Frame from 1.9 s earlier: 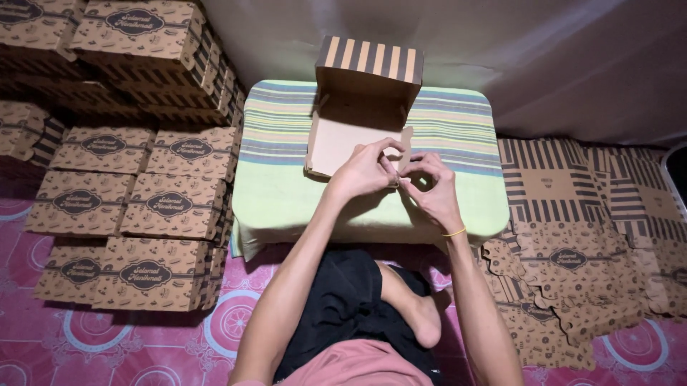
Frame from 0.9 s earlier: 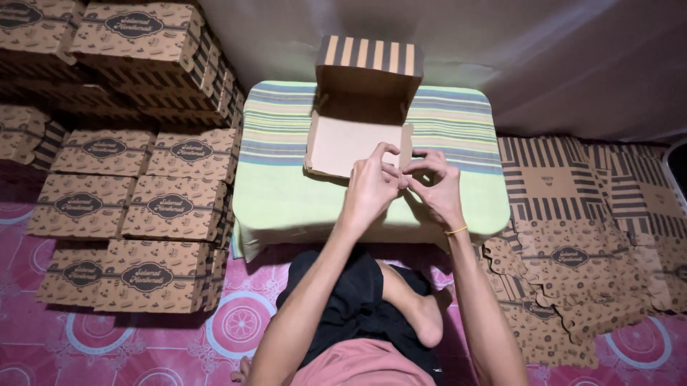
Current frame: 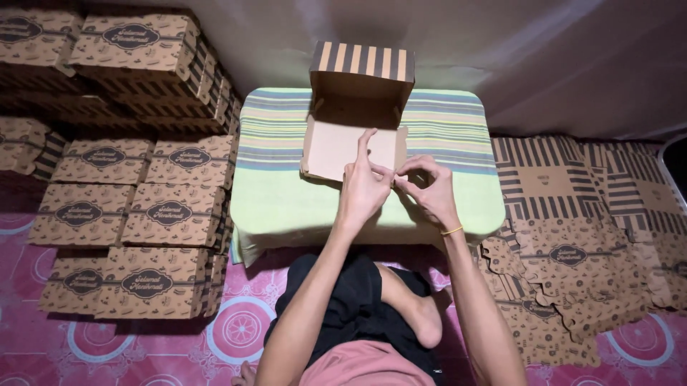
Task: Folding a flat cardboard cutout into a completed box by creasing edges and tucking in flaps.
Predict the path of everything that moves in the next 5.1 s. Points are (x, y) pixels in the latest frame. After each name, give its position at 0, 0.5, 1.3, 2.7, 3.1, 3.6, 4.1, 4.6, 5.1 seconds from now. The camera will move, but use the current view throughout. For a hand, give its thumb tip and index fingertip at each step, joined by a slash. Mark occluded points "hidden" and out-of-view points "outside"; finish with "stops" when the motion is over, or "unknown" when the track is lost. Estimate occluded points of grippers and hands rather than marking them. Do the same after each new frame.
left hand: (391, 178)/(377, 131) (390, 179)/(392, 143) (397, 175)/(397, 142) (394, 179)/(401, 138) (391, 178)/(389, 129) (394, 180)/(394, 126) (398, 177)/(392, 130) stops

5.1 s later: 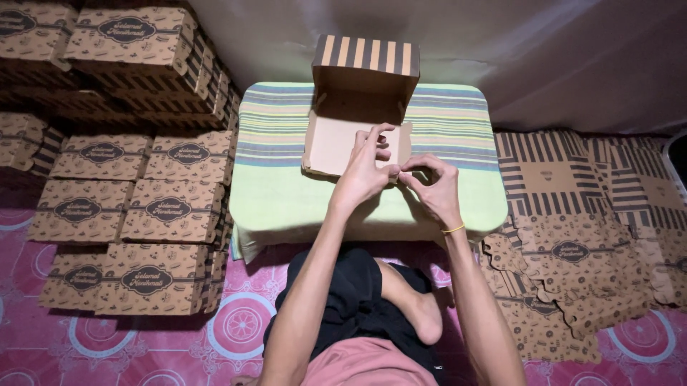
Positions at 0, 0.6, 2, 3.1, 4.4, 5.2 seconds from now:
printed brown cardboard box: (361, 116) (362, 117) (359, 122) (386, 115) (371, 140) (371, 141)
left hand: (400, 171)/(394, 128) (404, 172)/(403, 132) (319, 174)/(297, 138) (312, 156)/(273, 123) (328, 178)/(328, 139) (335, 173)/(323, 141)
right hand: (397, 176)/(402, 168) (406, 168)/(407, 161) (397, 173)/(401, 180) (460, 62)/(452, 41) (400, 174)/(390, 156) (403, 179)/(393, 163)

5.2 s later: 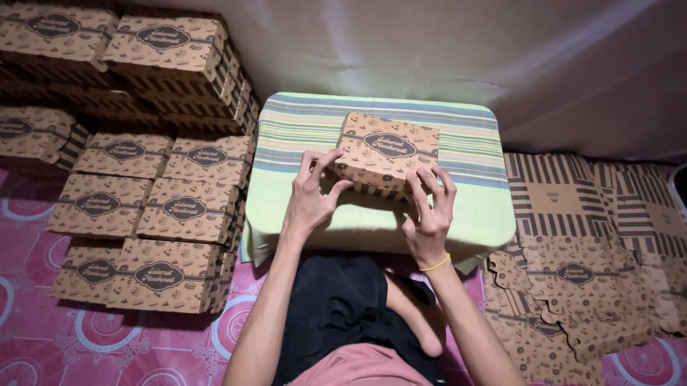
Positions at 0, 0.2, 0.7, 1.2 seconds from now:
left hand: (351, 182)/(342, 150) (347, 182)/(342, 154) (363, 193)/(341, 161) (356, 178)/(342, 157)
right hand: (416, 191)/(409, 175) (415, 191)/(405, 175) (403, 199)/(404, 180) (405, 195)/(421, 158)

